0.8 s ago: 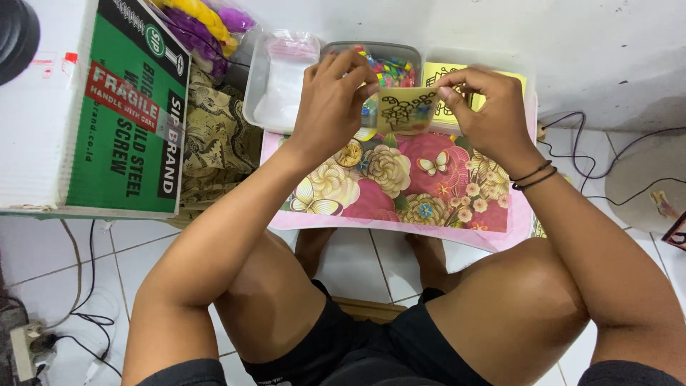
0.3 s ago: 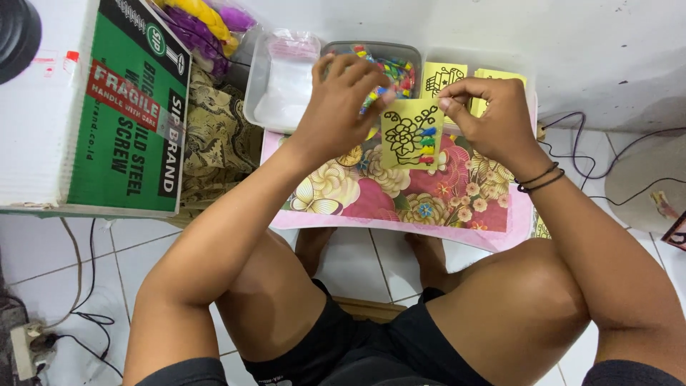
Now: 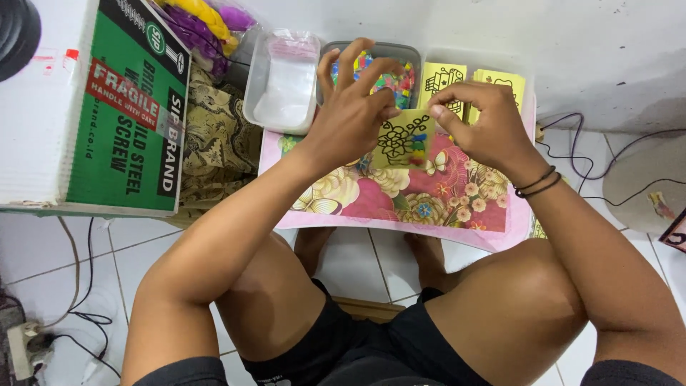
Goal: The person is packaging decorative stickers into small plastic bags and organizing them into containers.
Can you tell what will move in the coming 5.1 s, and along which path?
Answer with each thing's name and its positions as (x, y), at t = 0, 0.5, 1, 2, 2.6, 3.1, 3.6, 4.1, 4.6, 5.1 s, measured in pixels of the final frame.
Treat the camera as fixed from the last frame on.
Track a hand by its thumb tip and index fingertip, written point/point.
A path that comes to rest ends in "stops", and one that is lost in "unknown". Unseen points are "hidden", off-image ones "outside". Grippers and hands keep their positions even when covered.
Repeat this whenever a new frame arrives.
clear plastic bag with yellow flower sticker card and colored pieces: (401, 139) (402, 143) (403, 139) (400, 143) (405, 143) (407, 153) (420, 144) (413, 152) (385, 150) (414, 157)
left hand: (392, 104)/(382, 115) (397, 107)/(390, 117) (410, 112)/(393, 109) (395, 108)/(384, 115) (406, 106)/(378, 104) (402, 113)/(376, 109) (372, 105)/(354, 108) (384, 122)/(372, 118) (368, 125)/(365, 122) (371, 145)/(377, 115)
right hand: (439, 112)/(434, 107) (419, 122)/(420, 119) (420, 121)/(423, 122) (416, 119)/(432, 124) (426, 116)/(447, 125) (422, 122)/(448, 128) (437, 113)/(451, 120) (435, 121)/(447, 125) (430, 145)/(434, 133) (454, 138)/(452, 135)

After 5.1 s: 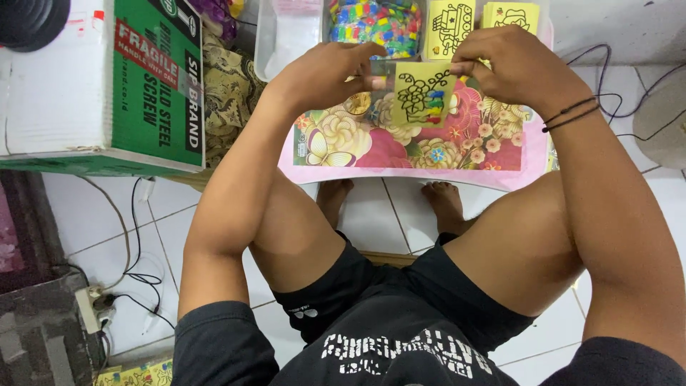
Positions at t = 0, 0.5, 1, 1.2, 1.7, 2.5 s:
clear plastic bag with yellow flower sticker card and colored pieces: (420, 93) (405, 99) (403, 111) (400, 120) stops
left hand: (377, 83)/(381, 52) (374, 85)/(377, 83) (371, 105)/(380, 96) (383, 110)/(376, 98) (378, 111)/(372, 109) (371, 93)/(355, 99)
right hand: (460, 70)/(459, 67) (438, 78)/(450, 77) (416, 92)/(412, 87) (420, 101)/(420, 103) (406, 102)/(414, 105) (412, 92)/(437, 85)

